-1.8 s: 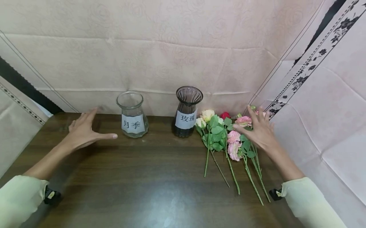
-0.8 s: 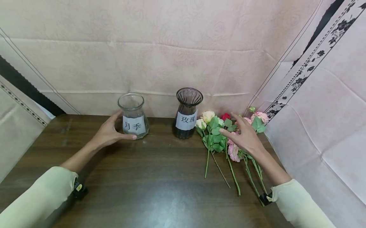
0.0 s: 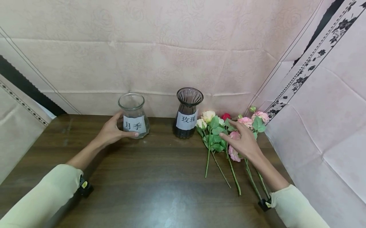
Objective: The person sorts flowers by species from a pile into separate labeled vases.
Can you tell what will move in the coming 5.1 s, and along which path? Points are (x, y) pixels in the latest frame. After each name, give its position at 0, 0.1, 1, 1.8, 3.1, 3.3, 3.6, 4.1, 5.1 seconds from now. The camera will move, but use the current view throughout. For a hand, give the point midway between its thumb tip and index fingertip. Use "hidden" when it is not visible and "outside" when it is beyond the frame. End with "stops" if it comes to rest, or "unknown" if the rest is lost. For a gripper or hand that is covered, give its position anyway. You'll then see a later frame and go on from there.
pink rose stem with several blooms and a bud: (245, 159) (245, 159) (245, 159) (246, 159) (242, 154) (241, 151) (240, 147) (238, 143) (238, 136)
right hand: (223, 127) (225, 128) (239, 135) (248, 150) (242, 162) (239, 158) (236, 153) (234, 148) (233, 144)

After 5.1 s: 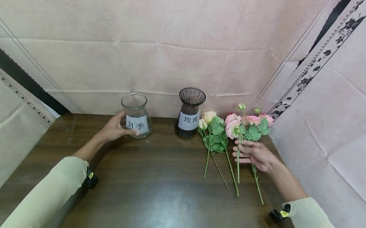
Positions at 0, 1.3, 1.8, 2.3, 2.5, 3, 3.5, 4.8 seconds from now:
pink rose stem with several blooms and a bud: (240, 137) (246, 109) (244, 99) (237, 93) (231, 90) (215, 82) (197, 76) (161, 89)
right hand: (235, 145) (232, 113) (231, 99) (224, 90) (219, 87) (202, 80) (184, 74) (152, 91)

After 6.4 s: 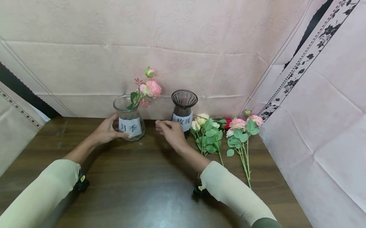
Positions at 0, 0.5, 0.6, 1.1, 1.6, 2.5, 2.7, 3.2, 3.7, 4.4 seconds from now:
right hand: (155, 121) (164, 123) (166, 124) (178, 126) (191, 125) (219, 133) (223, 135) (231, 139) (242, 144) (248, 154)

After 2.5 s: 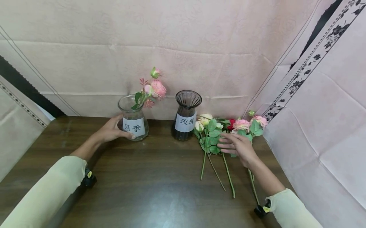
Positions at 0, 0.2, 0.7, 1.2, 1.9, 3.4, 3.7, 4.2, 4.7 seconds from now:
pink rose stem with two spread blooms and a bud: (250, 136) (250, 136) (250, 136) (250, 136) (250, 136) (251, 136) (248, 138) (247, 139) (241, 137)
right hand: (222, 133) (227, 136) (235, 140) (246, 145) (251, 155) (245, 149) (243, 150) (240, 151) (234, 144)

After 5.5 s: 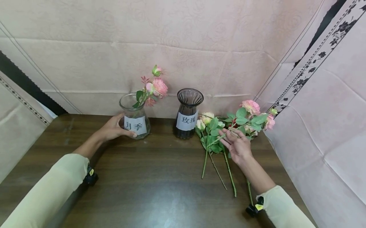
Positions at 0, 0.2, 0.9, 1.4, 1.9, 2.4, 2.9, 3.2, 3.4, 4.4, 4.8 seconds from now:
pink rose stem with two spread blooms and a bud: (236, 129) (232, 126) (220, 118) (212, 115) (200, 109) (189, 106) (179, 98) (177, 94) (173, 93) (155, 97) (154, 98)
right hand: (227, 130) (224, 128) (212, 120) (204, 116) (191, 109) (176, 103) (166, 95) (162, 91) (158, 91) (143, 100) (141, 105)

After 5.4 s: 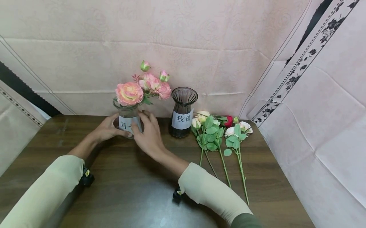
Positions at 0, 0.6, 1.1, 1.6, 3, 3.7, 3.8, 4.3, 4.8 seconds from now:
white rose stem with a bud: (237, 149) (237, 149) (237, 149) (237, 149) (237, 149) (237, 149) (237, 149) (231, 147) (232, 143)
right hand: (134, 116) (150, 127) (165, 131) (180, 134) (226, 143) (242, 153) (241, 156) (236, 161) (234, 156)

